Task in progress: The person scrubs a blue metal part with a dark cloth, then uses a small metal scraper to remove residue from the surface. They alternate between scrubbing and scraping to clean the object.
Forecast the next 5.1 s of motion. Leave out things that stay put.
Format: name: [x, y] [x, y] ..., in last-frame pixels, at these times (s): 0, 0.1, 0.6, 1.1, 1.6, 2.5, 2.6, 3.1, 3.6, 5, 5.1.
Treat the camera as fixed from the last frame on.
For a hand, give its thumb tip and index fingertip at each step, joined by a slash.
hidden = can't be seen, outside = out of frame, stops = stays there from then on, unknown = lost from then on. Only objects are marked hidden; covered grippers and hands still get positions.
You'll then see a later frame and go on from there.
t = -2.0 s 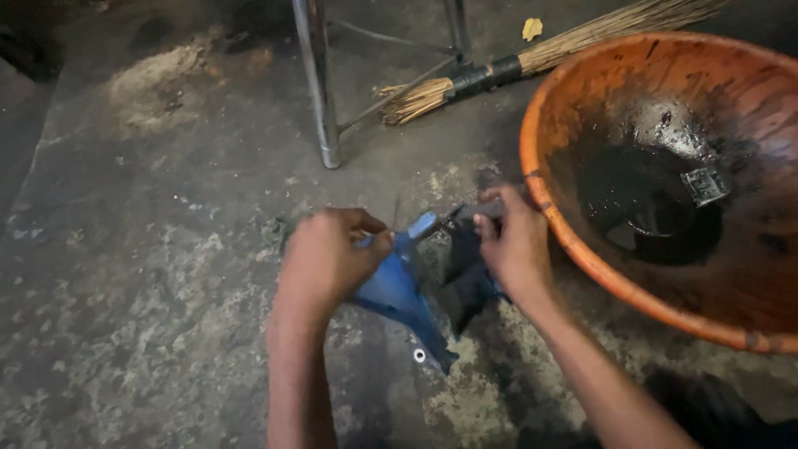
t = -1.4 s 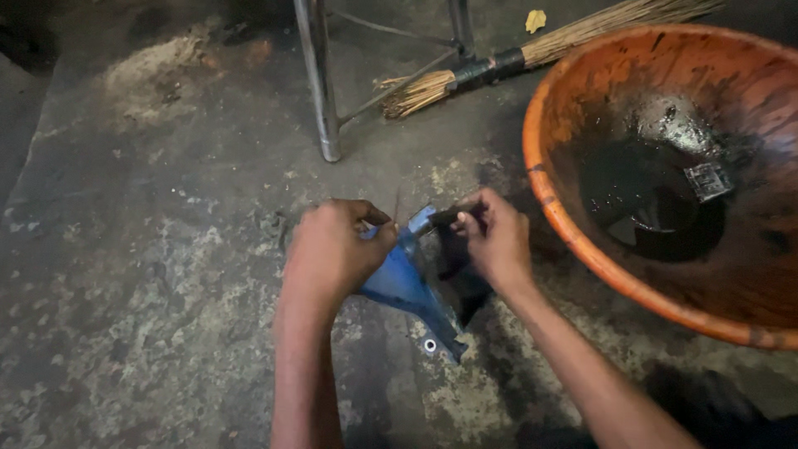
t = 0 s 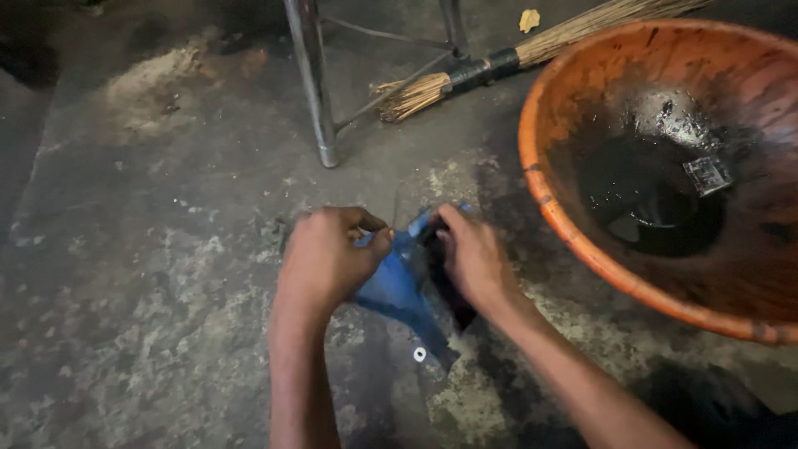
small flat metal scraper: [430, 229] [428, 229] [428, 229] [428, 225] [432, 234] [431, 223] [432, 228] [440, 230] [445, 226] [452, 221] [467, 212]
right hand: [445, 231]/[435, 222] [446, 231]/[438, 221] [446, 239]/[431, 225] [444, 229]/[433, 206] [446, 235]/[430, 219] [444, 222]/[439, 211] [443, 228]/[434, 216] [447, 240]/[448, 224] [449, 231]/[460, 220] [453, 221]/[468, 221] [465, 214]/[473, 217]

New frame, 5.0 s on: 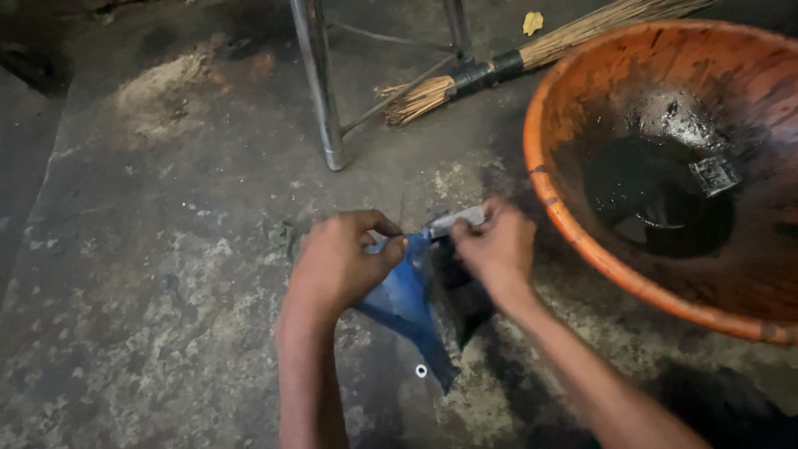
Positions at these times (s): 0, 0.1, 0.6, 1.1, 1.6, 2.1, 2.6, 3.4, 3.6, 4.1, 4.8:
small flat metal scraper: [456, 221] [471, 211] [470, 215] [447, 227] [447, 231] [441, 237] [448, 226] [458, 240] [455, 232] [462, 222] [452, 221]
right hand: [457, 221]/[472, 221] [469, 213]/[477, 216] [469, 215]/[483, 215] [452, 232]/[462, 221] [443, 238]/[455, 230] [430, 241]/[438, 231] [432, 243]/[435, 246] [445, 255]/[450, 254] [441, 245]/[439, 239] [454, 228]/[458, 220] [445, 238]/[459, 227]

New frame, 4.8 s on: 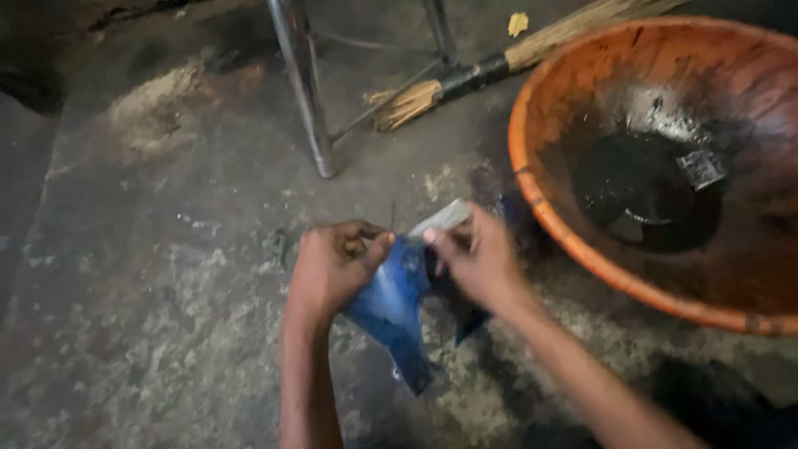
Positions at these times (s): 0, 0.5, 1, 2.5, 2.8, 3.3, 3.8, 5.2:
blue metal housing part: [407, 293] [419, 290] [421, 295] [389, 285] [398, 247] [398, 254] [422, 245] [417, 240]
small flat metal scraper: [440, 222] [480, 206] [464, 210] [450, 207] [452, 215] [454, 226] [440, 253] [424, 297]
left hand: [389, 244]/[380, 239] [403, 240]/[394, 234] [414, 243]/[406, 237] [334, 222]/[320, 225] [327, 227]/[318, 240] [366, 239]/[351, 254] [393, 249]/[379, 250] [399, 252]/[390, 254]
right hand: [434, 239]/[448, 228] [471, 212]/[480, 207] [460, 217]/[474, 191] [451, 216]/[454, 194] [455, 221]/[460, 197] [456, 230]/[459, 210] [446, 253]/[454, 249] [423, 306]/[425, 295]

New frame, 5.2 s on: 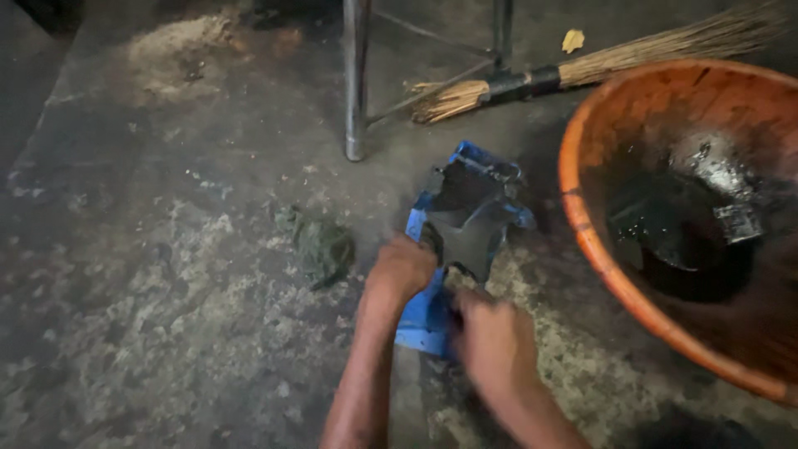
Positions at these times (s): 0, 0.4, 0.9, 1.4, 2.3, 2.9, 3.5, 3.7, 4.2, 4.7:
blue metal housing part: [451, 249] [447, 250] [453, 276] [455, 278] [464, 279] [469, 279] [478, 278] stops
small flat metal scraper: [454, 312] [488, 251] [463, 252] [458, 254] [451, 258] [452, 258] [470, 239] [485, 225] [472, 219] [454, 274]
dark green rag: [322, 248] [322, 248] [322, 248] [322, 248] [322, 248] [322, 248] [330, 233] [312, 239] [446, 182] [462, 226]
left hand: [423, 257]/[412, 256] [421, 252]/[412, 258] [425, 245]/[409, 247] [426, 241]/[399, 247] [425, 243]/[405, 247] [428, 244]/[403, 248] [366, 243]/[326, 227] [347, 254]/[316, 231] [419, 195]/[396, 167] [416, 172]/[408, 224]
right hand: [451, 321]/[456, 310] [478, 259]/[481, 250] [472, 251]/[472, 233] [468, 253]/[461, 230] [465, 260]/[443, 237] [468, 261]/[444, 238] [477, 245]/[474, 218] [492, 233]/[498, 221] [478, 243]/[489, 238] [436, 277]/[439, 279]

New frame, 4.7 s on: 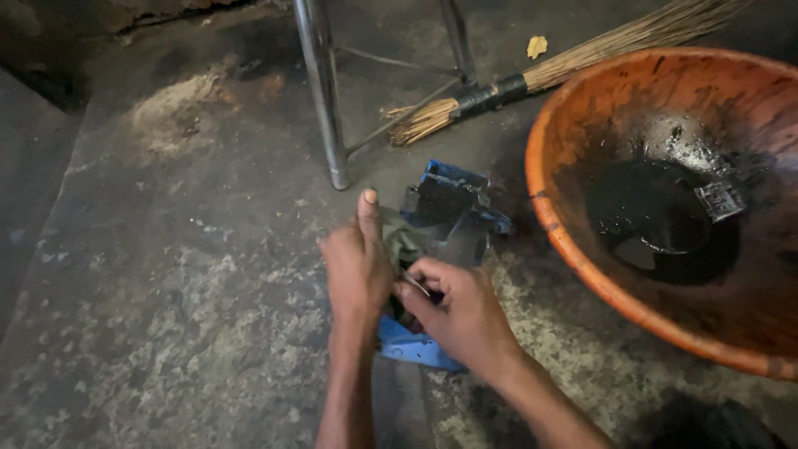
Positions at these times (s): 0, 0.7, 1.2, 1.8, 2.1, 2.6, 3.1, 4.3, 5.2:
blue metal housing part: [449, 237] [449, 237] [449, 237] [430, 274] [429, 274] [422, 283] [417, 284] [426, 280] [428, 279]
small flat metal scraper: [418, 284] [498, 222] [472, 259] [462, 244] [444, 244] [435, 245] [423, 244] [441, 241] [449, 247]
dark green rag: [399, 239] [240, 272] [267, 259] [273, 269] stops
left hand: [368, 193]/[374, 242] [180, 236]/[221, 242] [313, 232]/[307, 234] [406, 266]/[382, 261] [413, 275]/[380, 271] [406, 278]/[380, 282] [405, 273]/[364, 275] [402, 275]/[385, 296] [402, 271]/[376, 292]
right hand: [400, 290]/[405, 291] [499, 231]/[498, 253] [486, 268]/[488, 258] [456, 252]/[462, 244] [439, 246]/[446, 237] [436, 258]/[442, 247] [429, 259]/[432, 250] [441, 257]/[443, 259] [450, 264]/[451, 264]

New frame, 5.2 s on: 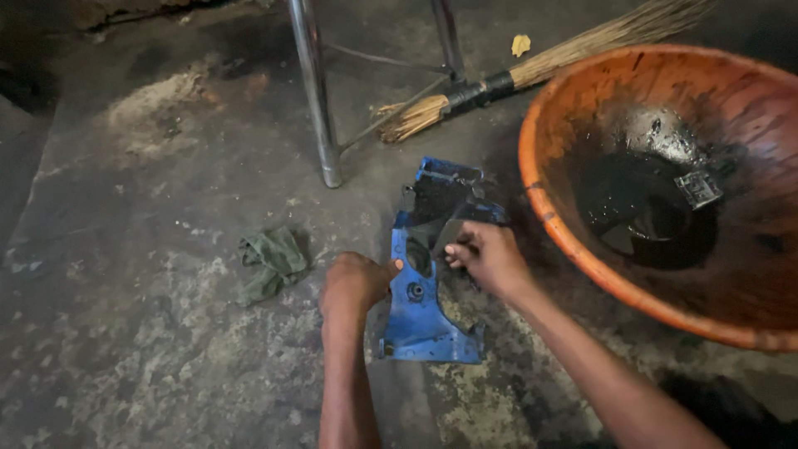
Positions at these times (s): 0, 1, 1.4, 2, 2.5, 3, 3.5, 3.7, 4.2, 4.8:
small flat metal scraper: [446, 238] [450, 254] [444, 257] [451, 244] [474, 256] [427, 278] [450, 254] [467, 226] [486, 233] [484, 235]
dark green rag: [273, 262] [273, 262] [273, 262] [273, 262] [273, 262] [284, 272] [366, 247] [365, 264] [456, 213] [456, 212]
left hand: [401, 263]/[375, 285] [403, 263]/[365, 280] [401, 266]/[377, 288] [402, 264]/[359, 267] [332, 273]/[293, 264] [339, 266]/[332, 260] [313, 210]/[300, 214] [318, 188]/[306, 192] [449, 190]/[417, 202] [463, 186]/[433, 206]
right hand: [448, 255]/[449, 255] [448, 259]/[449, 252] [446, 273]/[445, 259] [453, 257]/[456, 245] [475, 267]/[478, 256] [442, 278]/[426, 270] [461, 258]/[456, 243] [463, 238]/[467, 233] [463, 239]/[478, 231] [462, 244]/[479, 240]

